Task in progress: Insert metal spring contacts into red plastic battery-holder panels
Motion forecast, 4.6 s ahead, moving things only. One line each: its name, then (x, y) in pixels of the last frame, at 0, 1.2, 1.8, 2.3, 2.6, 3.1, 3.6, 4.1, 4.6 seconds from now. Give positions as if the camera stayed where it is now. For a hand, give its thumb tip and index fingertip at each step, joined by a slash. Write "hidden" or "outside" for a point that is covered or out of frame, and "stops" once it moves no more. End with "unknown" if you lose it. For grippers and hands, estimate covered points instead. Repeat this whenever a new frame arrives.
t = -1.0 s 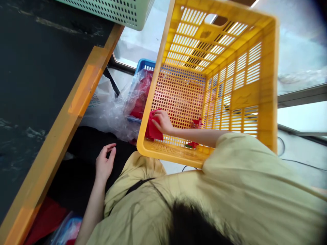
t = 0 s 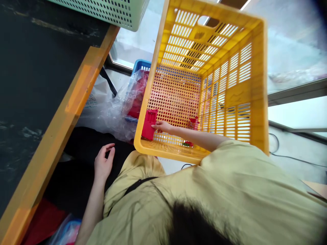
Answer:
red plastic battery-holder panel: (150, 125) (149, 126) (176, 117) (166, 125) (152, 126) (149, 126) stops
red plastic battery-holder panel: (192, 128) (192, 128) (192, 128) (192, 128) (192, 128) (192, 128) (181, 120) (170, 112) (151, 127)
right hand: (151, 125)/(153, 129) (151, 126)/(152, 130) (172, 121)/(171, 127) (167, 122)/(165, 127) (155, 124)/(155, 127) (149, 128)/(152, 130) unknown

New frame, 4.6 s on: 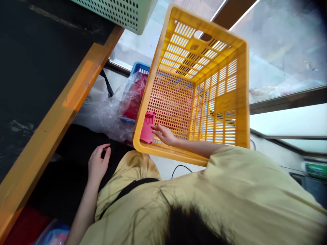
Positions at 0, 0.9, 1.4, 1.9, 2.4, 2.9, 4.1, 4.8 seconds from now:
red plastic battery-holder panel: (148, 128) (163, 104) (166, 104) (148, 126) stops
right hand: (153, 131)/(151, 129) (167, 115)/(163, 113) (167, 103)/(169, 105) (148, 123)/(152, 122) (148, 114)/(148, 112) (147, 115)/(146, 112) stops

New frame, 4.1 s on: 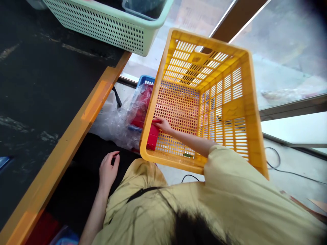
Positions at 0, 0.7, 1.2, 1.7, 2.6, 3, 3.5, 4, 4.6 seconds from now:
red plastic battery-holder panel: (153, 135) (154, 135) (165, 114) (158, 128) (169, 133) (153, 138) (153, 136) (153, 134) (152, 131)
right hand: (152, 122)/(152, 122) (151, 122)/(152, 121) (165, 112)/(164, 113) (147, 142)/(147, 138) (171, 126)/(174, 125) (150, 122)/(154, 120) (152, 125)/(155, 120) (154, 121)/(156, 120) (155, 118)/(158, 119)

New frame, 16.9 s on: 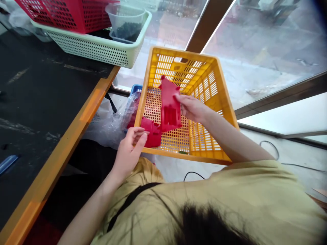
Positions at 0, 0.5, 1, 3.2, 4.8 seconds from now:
red plastic battery-holder panel: (170, 105) (164, 129) (153, 134) (164, 134) (164, 148)
left hand: (145, 134)/(144, 132) (105, 151)/(106, 151) (106, 153)/(107, 152) stops
right hand: (172, 99)/(169, 101) (169, 125)/(167, 126) (159, 130)/(157, 133) (161, 129)/(160, 130) unknown

